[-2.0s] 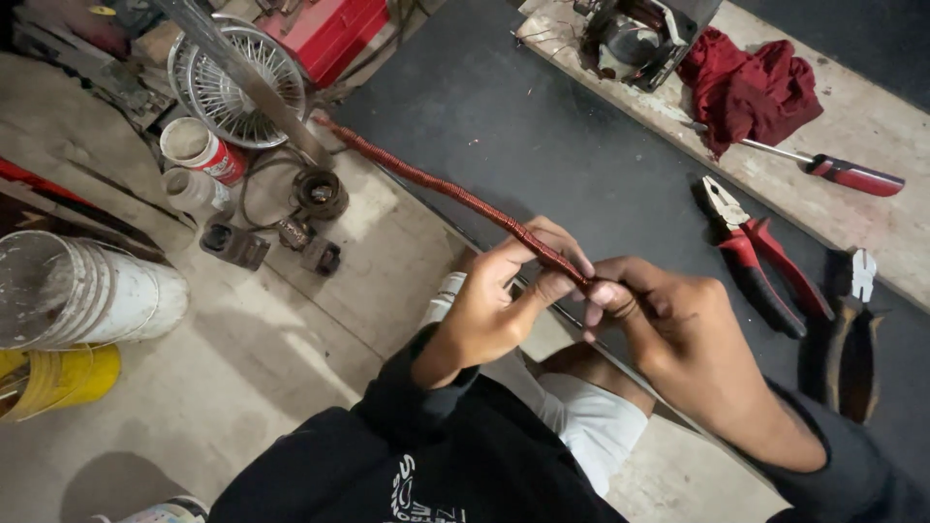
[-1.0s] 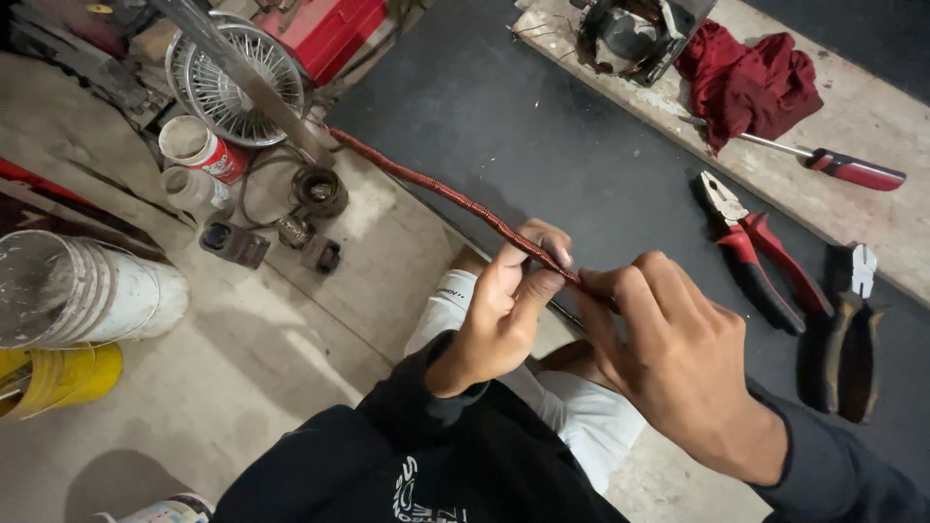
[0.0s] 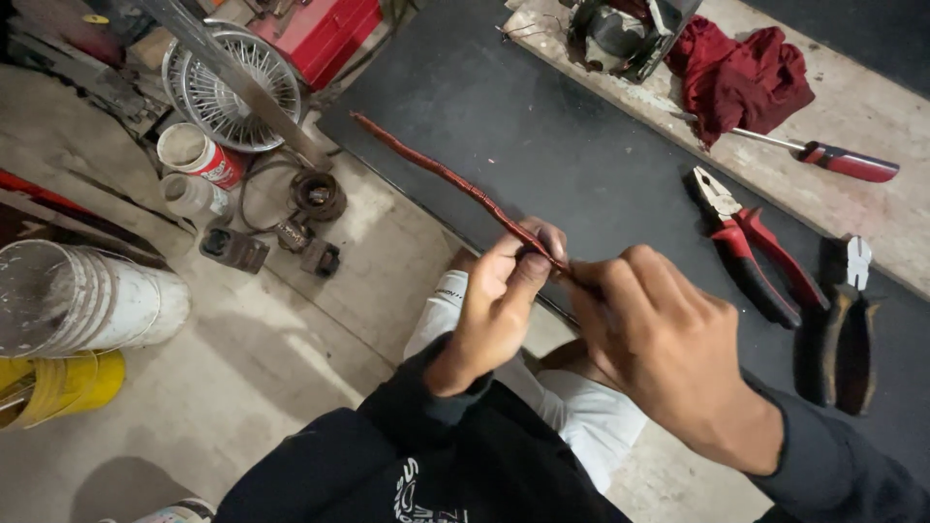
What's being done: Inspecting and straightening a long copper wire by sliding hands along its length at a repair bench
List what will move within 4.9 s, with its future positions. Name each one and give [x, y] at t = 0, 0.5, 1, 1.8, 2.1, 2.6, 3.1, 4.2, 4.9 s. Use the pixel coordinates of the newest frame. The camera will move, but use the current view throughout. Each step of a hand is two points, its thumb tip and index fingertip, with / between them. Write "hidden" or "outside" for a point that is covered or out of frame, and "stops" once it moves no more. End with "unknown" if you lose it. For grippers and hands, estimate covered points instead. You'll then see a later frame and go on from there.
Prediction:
long coiled copper wire: [480, 196] [488, 187] [509, 182] [490, 173] [468, 168] [485, 187] [431, 200] [440, 215] [470, 191]
left hand: [544, 253]/[560, 261] [558, 270]/[499, 233] [555, 254]/[541, 258] [551, 258]/[579, 262] [553, 257]/[564, 255] [562, 275]/[574, 280] [549, 249]/[554, 243] [559, 253]/[569, 259] [564, 263]/[558, 264]
right hand: [571, 286]/[589, 280] [575, 286]/[602, 277] [566, 288]/[596, 284] [575, 290]/[592, 285] [559, 311]/[578, 285] [583, 292]/[576, 340] [577, 277]/[578, 262] [561, 290]/[565, 272] [566, 295]/[562, 286]

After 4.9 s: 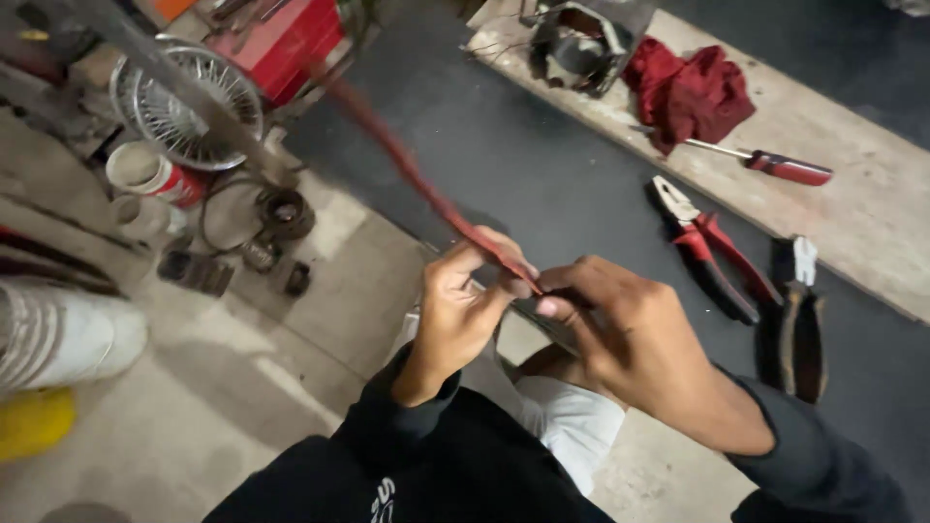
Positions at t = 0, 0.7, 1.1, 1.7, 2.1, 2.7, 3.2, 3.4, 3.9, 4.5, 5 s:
long coiled copper wire: [442, 205] [447, 198] [440, 194] [428, 195] [429, 206] [462, 178] [442, 194] [433, 187] [419, 204] [452, 184] [450, 182]
left hand: [537, 273]/[531, 274] [520, 264]/[528, 263] [514, 256]/[528, 262] [514, 273]/[536, 279] [523, 264]/[532, 262] [511, 258]/[530, 264] [514, 257]/[531, 255] [513, 253]/[515, 256] [503, 249]/[525, 259] [516, 257]/[534, 256] [512, 250]/[529, 249]
right hand: [540, 304]/[536, 295] [540, 311]/[544, 273] [548, 290]/[545, 275] [538, 304]/[539, 353] [536, 307]/[548, 276] [545, 292]/[538, 311] [549, 279]/[543, 286] [532, 278]/[545, 261] [539, 291]/[539, 274] [540, 277]/[550, 323] [540, 278]/[552, 271]

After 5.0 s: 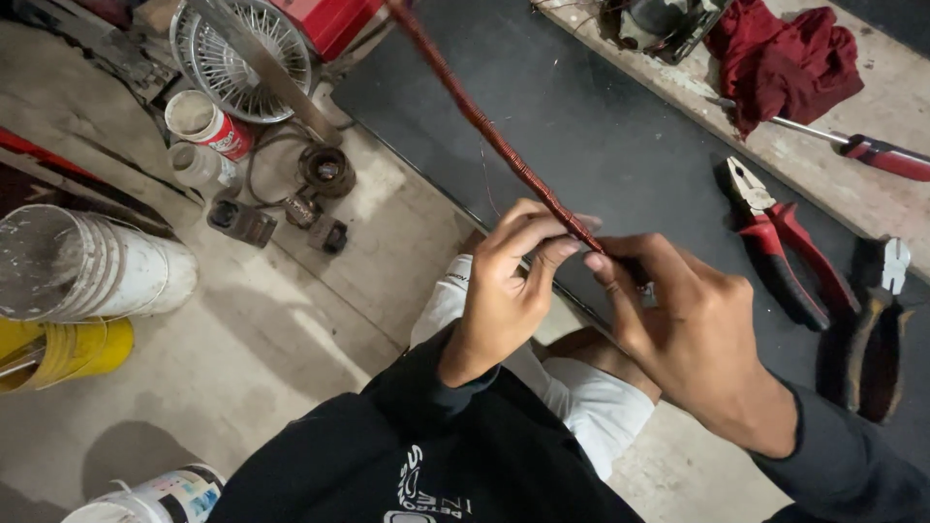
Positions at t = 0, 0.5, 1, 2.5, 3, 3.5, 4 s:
long coiled copper wire: [509, 154] [515, 154] [482, 168] [452, 165] [493, 175] [483, 191] [466, 179]
left hand: [570, 232]/[587, 232] [569, 240]/[588, 255] [575, 237]/[581, 235] [579, 237]/[579, 241] [575, 253]/[577, 256] [577, 248]/[586, 239] [559, 236]/[581, 246]
right hand: [595, 265]/[609, 258] [591, 287]/[587, 335] [586, 273]/[608, 246] [606, 271]/[597, 255] [603, 286]/[604, 333] [603, 251]/[608, 235] [586, 281]/[588, 264]

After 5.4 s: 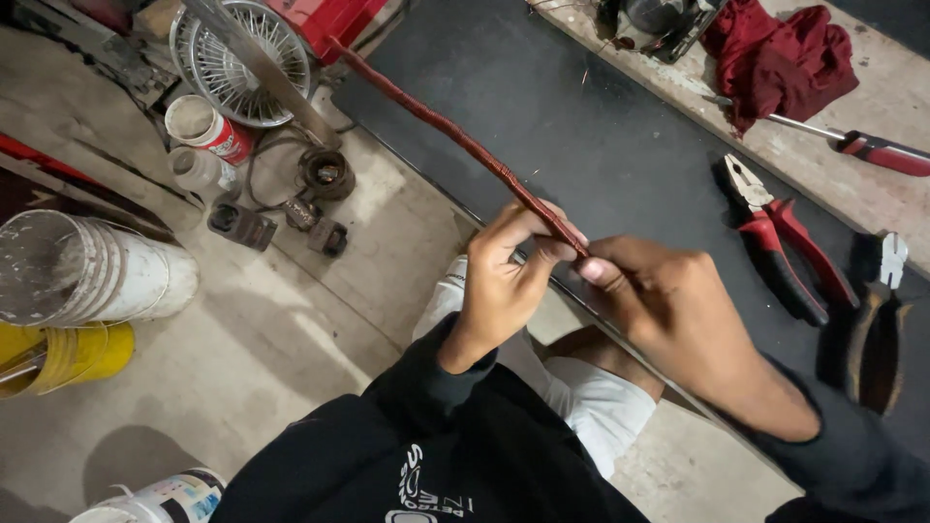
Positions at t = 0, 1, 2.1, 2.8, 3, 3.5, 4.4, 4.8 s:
long coiled copper wire: [487, 160] [509, 144] [476, 170] [474, 164] [470, 194] [506, 191] [504, 166] [481, 189]
left hand: [569, 233]/[579, 241] [564, 222]/[576, 235] [558, 222]/[578, 230] [562, 226]/[582, 224] [563, 227]/[579, 222] [570, 245]/[522, 215] [561, 252]/[539, 225] [562, 250]/[509, 237]
right hand: [584, 269]/[579, 278] [586, 254]/[577, 291] [586, 257]/[586, 247] [589, 241]/[586, 289] [591, 252]/[596, 236] [592, 272]/[600, 257] [580, 276]/[595, 268] [583, 258]/[600, 244]

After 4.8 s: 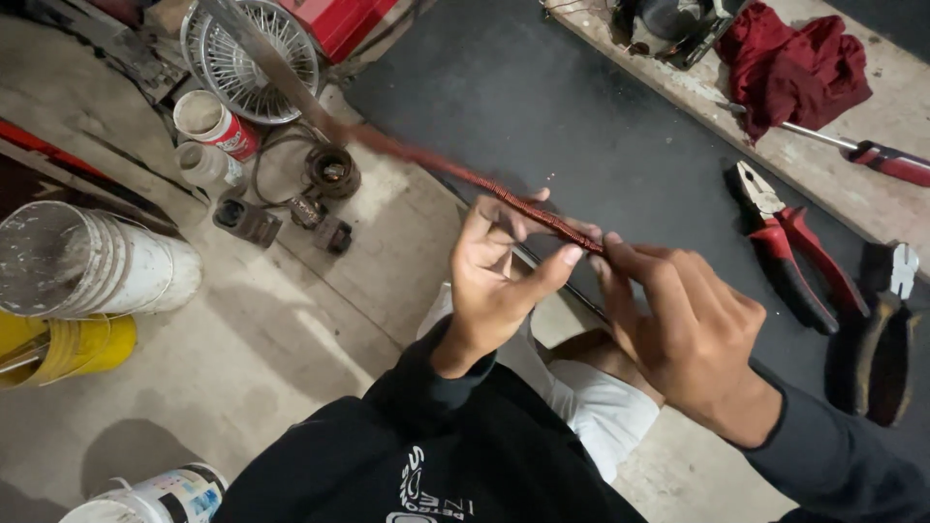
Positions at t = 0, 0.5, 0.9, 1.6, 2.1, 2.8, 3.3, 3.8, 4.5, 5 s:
long coiled copper wire: [497, 190] [494, 168] [488, 168] [488, 171] [480, 187] [517, 156] [504, 165] [476, 199] [469, 198] [476, 180]
left hand: [576, 253]/[524, 238] [581, 249]/[526, 236] [581, 250]/[526, 243] [566, 248]/[554, 204] [561, 240]/[545, 219] [567, 247]/[553, 218] [571, 247]/[562, 226] [581, 248]/[560, 228] [575, 244]/[556, 228] [567, 244]/[556, 225]
right hand: [597, 261]/[615, 248] [609, 274]/[608, 261] [610, 275]/[606, 259] [600, 270]/[565, 314] [582, 281]/[602, 264] [591, 290]/[593, 278] [593, 284]/[578, 321] [598, 274]/[608, 264] [591, 286]/[595, 274] [607, 293]/[593, 271]

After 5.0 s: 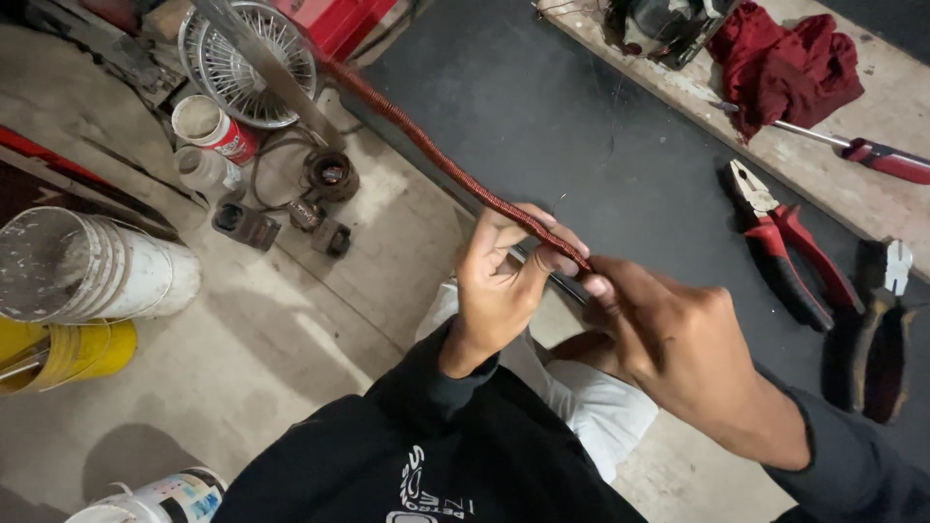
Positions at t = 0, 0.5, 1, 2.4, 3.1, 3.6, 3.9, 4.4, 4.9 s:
long coiled copper wire: [468, 183] [462, 195] [460, 195] [484, 163] [481, 220] [486, 259] [480, 268] [496, 299] [502, 312]
left hand: [558, 245]/[548, 226] [577, 255]/[545, 222] [561, 239]/[546, 227] [567, 243]/[558, 218] [559, 262]/[583, 254] [535, 283]/[551, 273] [522, 285]/[538, 279] [537, 322]/[537, 304] [542, 329]/[542, 319]
right hand: [599, 294]/[585, 272] [593, 280]/[586, 262] [595, 281]/[586, 266] [587, 291]/[581, 259] [576, 300]/[572, 274] [557, 313]/[551, 286] [542, 313]/[545, 295] [550, 333]/[548, 317] [566, 343]/[556, 325]

